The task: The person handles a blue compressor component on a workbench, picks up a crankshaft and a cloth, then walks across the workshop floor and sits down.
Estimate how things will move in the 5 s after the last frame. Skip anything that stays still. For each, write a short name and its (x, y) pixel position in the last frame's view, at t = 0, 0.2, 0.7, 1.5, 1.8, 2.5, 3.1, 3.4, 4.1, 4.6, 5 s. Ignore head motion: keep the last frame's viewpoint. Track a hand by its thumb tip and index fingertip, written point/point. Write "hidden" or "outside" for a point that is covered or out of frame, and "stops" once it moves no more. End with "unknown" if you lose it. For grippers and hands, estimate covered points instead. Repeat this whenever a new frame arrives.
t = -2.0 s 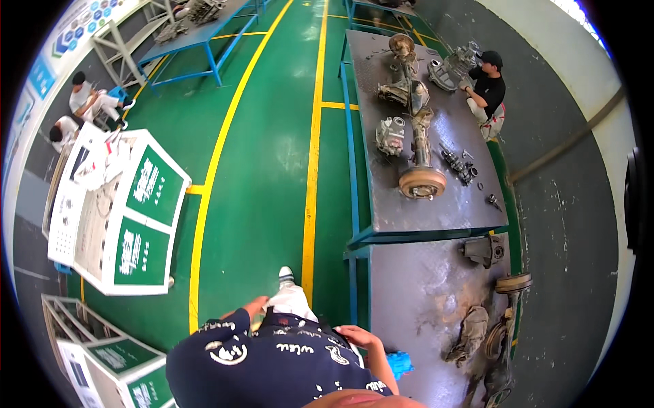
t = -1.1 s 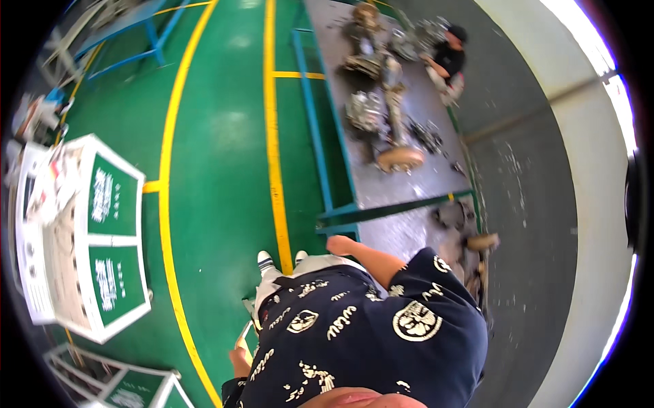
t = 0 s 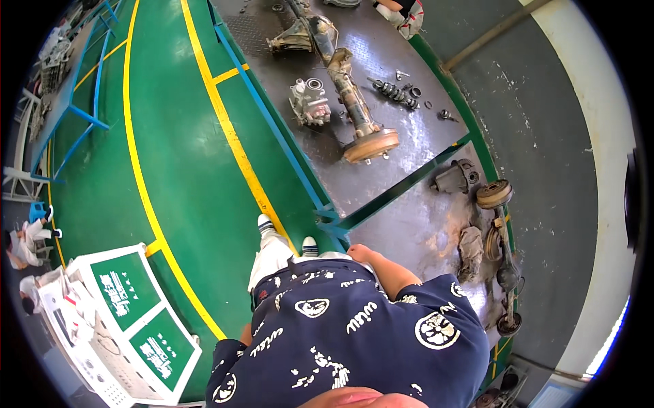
steel gear shaft: (394, 94) (394, 94) (394, 94) (394, 94) (386, 97) (386, 106) (398, 101) (414, 104) (325, 249) (367, 327) (389, 342)
left hand: (252, 315)/(248, 314) (246, 302)/(242, 301) (187, 207)/(187, 208) (371, 93)/(373, 93) (363, 87)/(362, 84) (367, 110)/(360, 109) (373, 98)/(369, 96) (384, 101)/(377, 97) (310, 209)/(309, 201) (356, 293)/(355, 284) (382, 312)/(379, 305)
right hand: (343, 249)/(345, 250) (329, 231)/(330, 232) (295, 207)/(294, 208) (320, 217)/(317, 220) (299, 233)/(297, 231) (305, 227)/(302, 224) (297, 234)/(296, 232) (352, 223)/(350, 221) (337, 287)/(346, 277) (371, 353)/(382, 344) (391, 366)/(401, 356)

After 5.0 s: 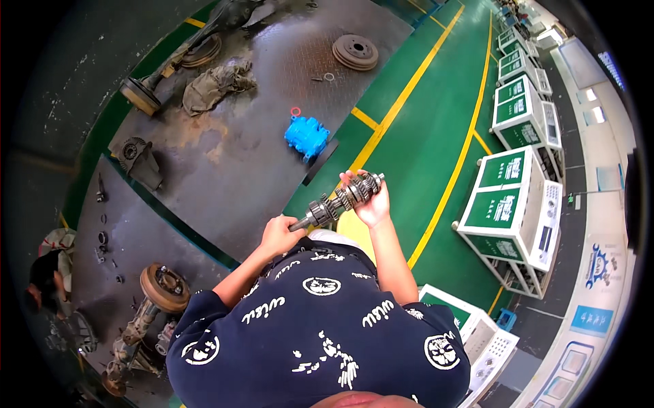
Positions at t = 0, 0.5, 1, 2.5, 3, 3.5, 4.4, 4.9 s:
steel gear shaft: (340, 201) (319, 159) (352, 100) (355, 100) (365, 95) (356, 74) (336, 98) (336, 94)
left hand: (302, 232)/(297, 233) (295, 196)/(291, 200) (333, 137)/(328, 141) (347, 124)/(342, 129) (359, 122)/(353, 124) (348, 103)/(343, 102) (328, 115)/(323, 116) (323, 111)/(317, 108)
right hand: (377, 176)/(358, 172) (346, 139)/(329, 135) (358, 90)/(345, 86) (354, 94)/(348, 95) (367, 86)/(362, 86) (362, 58)/(354, 62) (340, 89)/(340, 93) (352, 95)/(342, 87)

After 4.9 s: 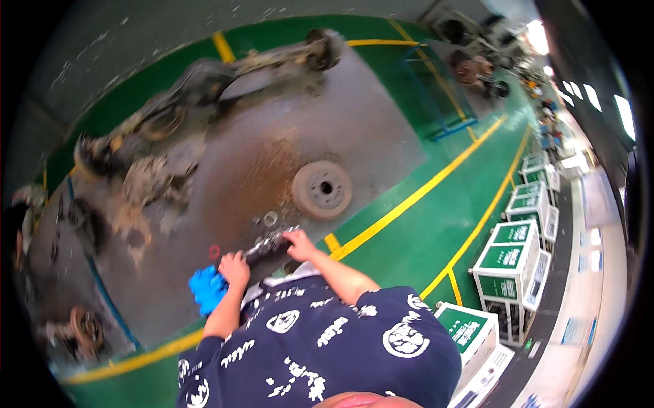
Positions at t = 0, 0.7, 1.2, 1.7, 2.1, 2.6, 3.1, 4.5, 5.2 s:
grey-brown rag: (156, 182) (156, 182) (156, 182) (156, 182) (152, 178) (156, 238) (160, 191) (135, 277) (164, 283)
small dark bearing ring: hidden hidden hidden hidden hidden hidden (169, 270) (190, 254) (189, 255)
left hand: (244, 259)/(241, 253) (261, 260)/(249, 246) (265, 258)/(253, 241) (229, 290)/(215, 282) (234, 348)/(225, 349) (231, 342)/(227, 342) (219, 341)/(209, 339) (173, 312)/(159, 297) (220, 396)/(215, 394)
right hand: (289, 248)/(283, 233) (285, 250)/(272, 230) (300, 236)/(291, 229) (277, 214)/(272, 213) (173, 188)/(164, 161) (183, 256)/(172, 249) (166, 180)/(148, 167) (198, 280)/(189, 263) (179, 292)/(160, 277)

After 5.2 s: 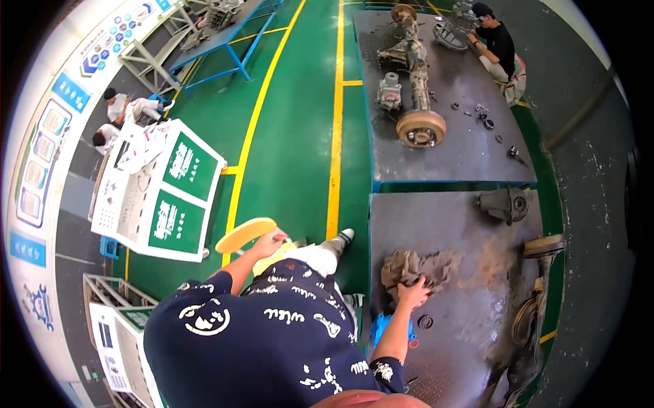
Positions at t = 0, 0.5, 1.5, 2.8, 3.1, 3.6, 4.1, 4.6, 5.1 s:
grey-brown rag: (417, 272) (402, 237) (426, 223) (387, 78) (389, 69) (370, 77) (342, 45) (360, 38) (369, 29)
left hand: (281, 242)/(285, 236) (285, 200)/(290, 191) (287, 187)/(291, 175) (358, 92)/(363, 88) (300, 104)/(304, 102) (300, 89)/(302, 89) (309, 54)/(310, 55) (285, 58)/(285, 60) (304, 33)/(304, 35)
right hand: (402, 286)/(426, 275) (396, 250)/(415, 248) (412, 233)/(426, 226) (386, 81)/(396, 70) (380, 69)/(385, 60) (371, 77)/(379, 70) (345, 44)/(351, 38) (352, 33)/(360, 32) (368, 25)/(376, 24)

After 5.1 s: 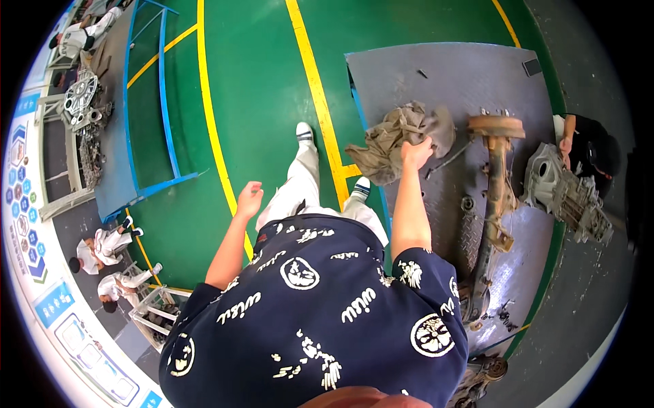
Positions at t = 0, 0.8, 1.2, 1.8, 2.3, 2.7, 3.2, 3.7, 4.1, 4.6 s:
grey-brown rag: (401, 141) (382, 115) (320, 3) outside outside outside outside outside outside outside
left hand: (260, 191)/(258, 185) (241, 50)/(243, 50) (221, 37)/(223, 37) outside outside outside outside outside outside outside
right hand: (403, 144)/(420, 133) (380, 106)/(402, 116) outside outside outside outside outside unknown

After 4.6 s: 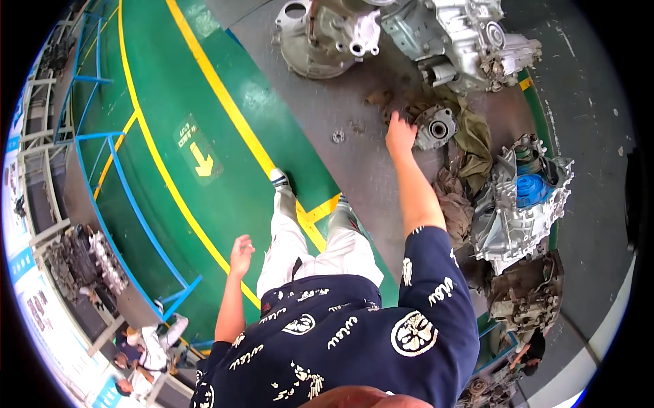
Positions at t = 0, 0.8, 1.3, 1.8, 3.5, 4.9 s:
olive green cloth: (471, 141) (470, 129) (538, 123) hidden (393, 208) (398, 210)
left hand: (250, 246)/(247, 236) (212, 197)/(213, 191) (238, 190)/(240, 185) (306, 144)/(313, 132) (379, 198)/(389, 186) (358, 209)/(374, 186)
right hand: (395, 131)/(398, 115) (472, 145)/(489, 134) (571, 147)/(577, 139) unknown

